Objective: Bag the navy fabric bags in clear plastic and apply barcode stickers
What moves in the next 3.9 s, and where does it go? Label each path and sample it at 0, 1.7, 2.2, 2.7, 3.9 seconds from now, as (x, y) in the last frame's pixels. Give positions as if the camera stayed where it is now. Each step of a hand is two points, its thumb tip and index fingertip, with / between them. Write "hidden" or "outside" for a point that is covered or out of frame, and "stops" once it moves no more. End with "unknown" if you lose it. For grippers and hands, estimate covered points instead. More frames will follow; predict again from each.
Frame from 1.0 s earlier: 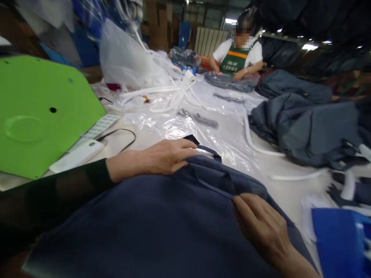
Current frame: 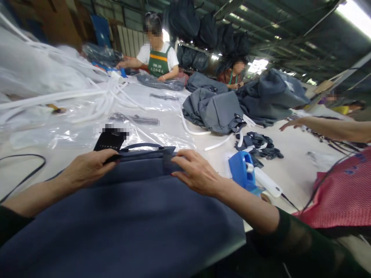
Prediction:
navy fabric bag with handles: (133, 216) (141, 180) (136, 182) (126, 185) (123, 189)
black and white hang tags: (110, 141) (97, 156) (102, 152) (76, 129) hidden
left hand: (116, 161)/(118, 159) (114, 191)/(113, 192) (114, 191)/(114, 190) (116, 158)/(114, 156) (97, 214)/(105, 199)
right hand: (174, 170)/(173, 162) (163, 184)/(166, 184) (160, 174)/(166, 178) (154, 172)/(164, 177) (155, 171)/(164, 177)

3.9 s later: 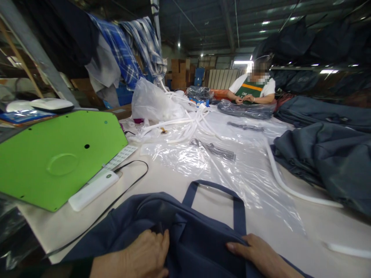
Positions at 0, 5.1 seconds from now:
navy fabric bag with handles: (185, 243) (211, 250)
right hand: (227, 242)/(237, 260) (260, 249)/(247, 243)

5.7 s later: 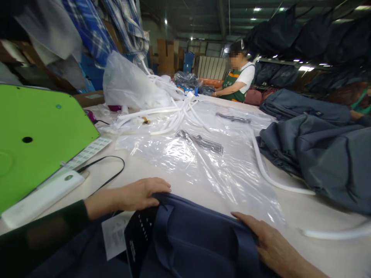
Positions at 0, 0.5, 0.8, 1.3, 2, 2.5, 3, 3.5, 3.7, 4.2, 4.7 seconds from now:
navy fabric bag with handles: (185, 243) (173, 246) (170, 247) (169, 248) (168, 248) (170, 243) (174, 236) (177, 239) (190, 250) (198, 239) (204, 229)
black and white hang tags: (134, 236) (111, 255) (117, 258) (107, 265) (144, 213) (151, 198) (127, 254) (129, 255) (124, 259) hidden hidden
left hand: (157, 204)/(171, 193) (132, 236)/(141, 217) (138, 237)/(148, 217) (130, 243)/(138, 225) (159, 194)/(156, 187) (165, 187)/(167, 180) (139, 227)/(146, 216) (146, 237)/(165, 199) (142, 243)/(185, 205) unknown

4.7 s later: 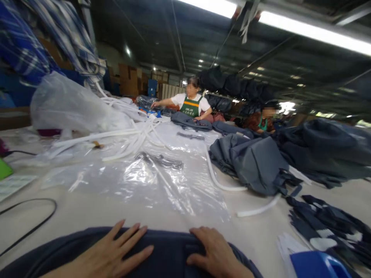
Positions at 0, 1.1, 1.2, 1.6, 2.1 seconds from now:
navy fabric bag with handles: (162, 256) outside outside outside outside
left hand: outside/(155, 253) outside/(85, 277) outside outside (104, 246)/(100, 257)
right hand: (187, 266)/(189, 234) (188, 254)/(190, 232) stops

